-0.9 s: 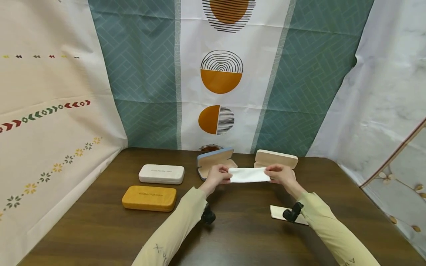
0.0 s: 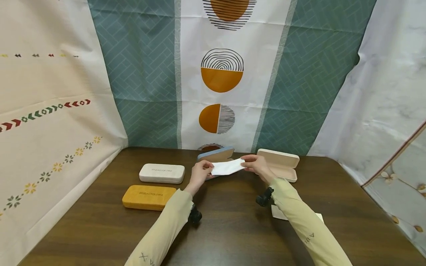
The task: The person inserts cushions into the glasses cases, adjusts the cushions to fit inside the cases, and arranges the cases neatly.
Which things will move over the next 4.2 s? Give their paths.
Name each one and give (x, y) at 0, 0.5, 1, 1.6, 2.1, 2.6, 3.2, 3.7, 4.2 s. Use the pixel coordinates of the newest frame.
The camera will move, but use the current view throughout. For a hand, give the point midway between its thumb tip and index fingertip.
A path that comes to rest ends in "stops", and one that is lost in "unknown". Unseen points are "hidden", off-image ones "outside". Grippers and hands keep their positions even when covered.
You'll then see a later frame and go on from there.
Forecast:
white folded cloth: (227, 168) (221, 166) (220, 167) (218, 169) (218, 169) (219, 170) stops
left hand: (211, 169) (205, 169) (204, 172) (204, 172) (202, 170) (200, 169) (200, 153) (201, 154) (202, 158)
right hand: (240, 162) (232, 160) (231, 163) (230, 164) (232, 167) (232, 172) (237, 152) (236, 153) (236, 158)

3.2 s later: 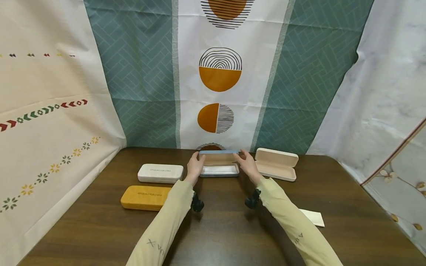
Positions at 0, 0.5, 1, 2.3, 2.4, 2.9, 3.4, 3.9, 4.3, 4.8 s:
blue glasses case: (219, 164) (219, 164) (219, 167) (219, 169) (219, 170) (219, 169) (219, 170) (219, 172) (220, 174) (219, 176)
left hand: (199, 153) (200, 154) (201, 157) (201, 163) (202, 163) (201, 164) (201, 167) (202, 170) (200, 173) (199, 176)
right hand: (236, 152) (235, 153) (235, 157) (234, 161) (234, 162) (234, 163) (233, 169) (234, 171) (234, 174) (234, 176)

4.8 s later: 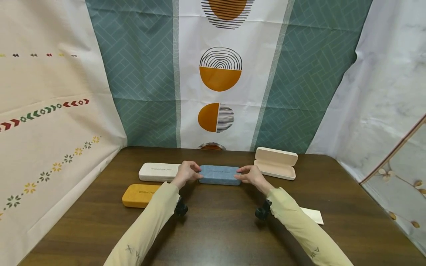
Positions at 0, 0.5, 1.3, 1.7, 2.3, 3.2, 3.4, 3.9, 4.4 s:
pale yellow folded cloth: (310, 214) (310, 214) (310, 214) (310, 214) (292, 213) (293, 211) (289, 208) (283, 196) (280, 184)
left hand: (200, 174) (198, 173) (235, 172) (258, 189) (273, 200) (274, 205) (272, 202) (266, 190) (261, 177)
right hand: (234, 174) (235, 174) (276, 178) (294, 195) (311, 209) (311, 211) (309, 208) (301, 196) (297, 185)

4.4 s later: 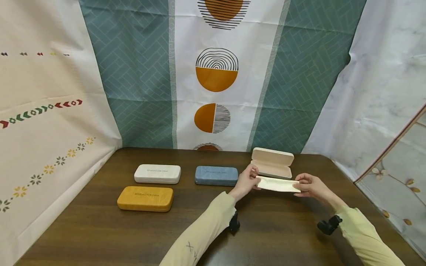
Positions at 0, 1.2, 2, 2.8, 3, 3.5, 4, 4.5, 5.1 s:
pale yellow folded cloth: (278, 185) (274, 170) (271, 166) (271, 165) (271, 166) (271, 166) (271, 167) stops
left hand: (258, 177) (258, 169) (253, 165) (253, 164) (253, 164) (254, 163) (253, 162) (255, 153) (257, 153)
right hand: (293, 185) (289, 173) (286, 168) (285, 169) (285, 169) (286, 169) (288, 165) (290, 152) (289, 154)

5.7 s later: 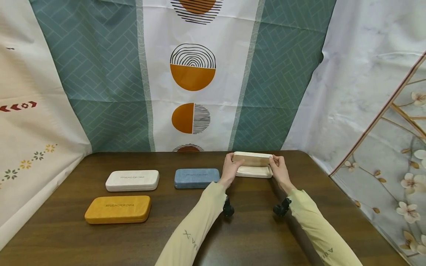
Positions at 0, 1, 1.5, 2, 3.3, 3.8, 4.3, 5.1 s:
cream glasses case: (252, 165) (253, 167) (252, 169) (252, 170) (252, 172) (252, 172) (252, 171) (256, 178)
left hand: (237, 156) (235, 158) (234, 160) (234, 163) (234, 166) (236, 169) (233, 171) (237, 178)
right hand: (270, 157) (269, 159) (268, 162) (268, 165) (268, 167) (268, 168) (268, 171) (273, 178)

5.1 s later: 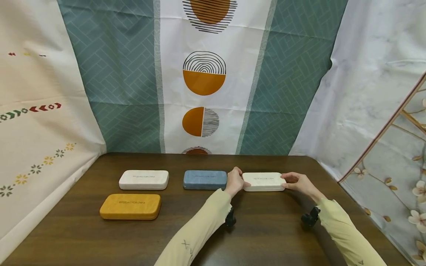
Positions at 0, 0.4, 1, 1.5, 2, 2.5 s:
cream glasses case: (264, 182) (266, 188) (261, 197) (250, 201) (234, 202) (217, 203)
left hand: (245, 180) (247, 187) (239, 196) (228, 199) (211, 200) (193, 201)
right hand: (281, 182) (284, 186) (279, 194) (269, 198) (254, 200) (237, 201)

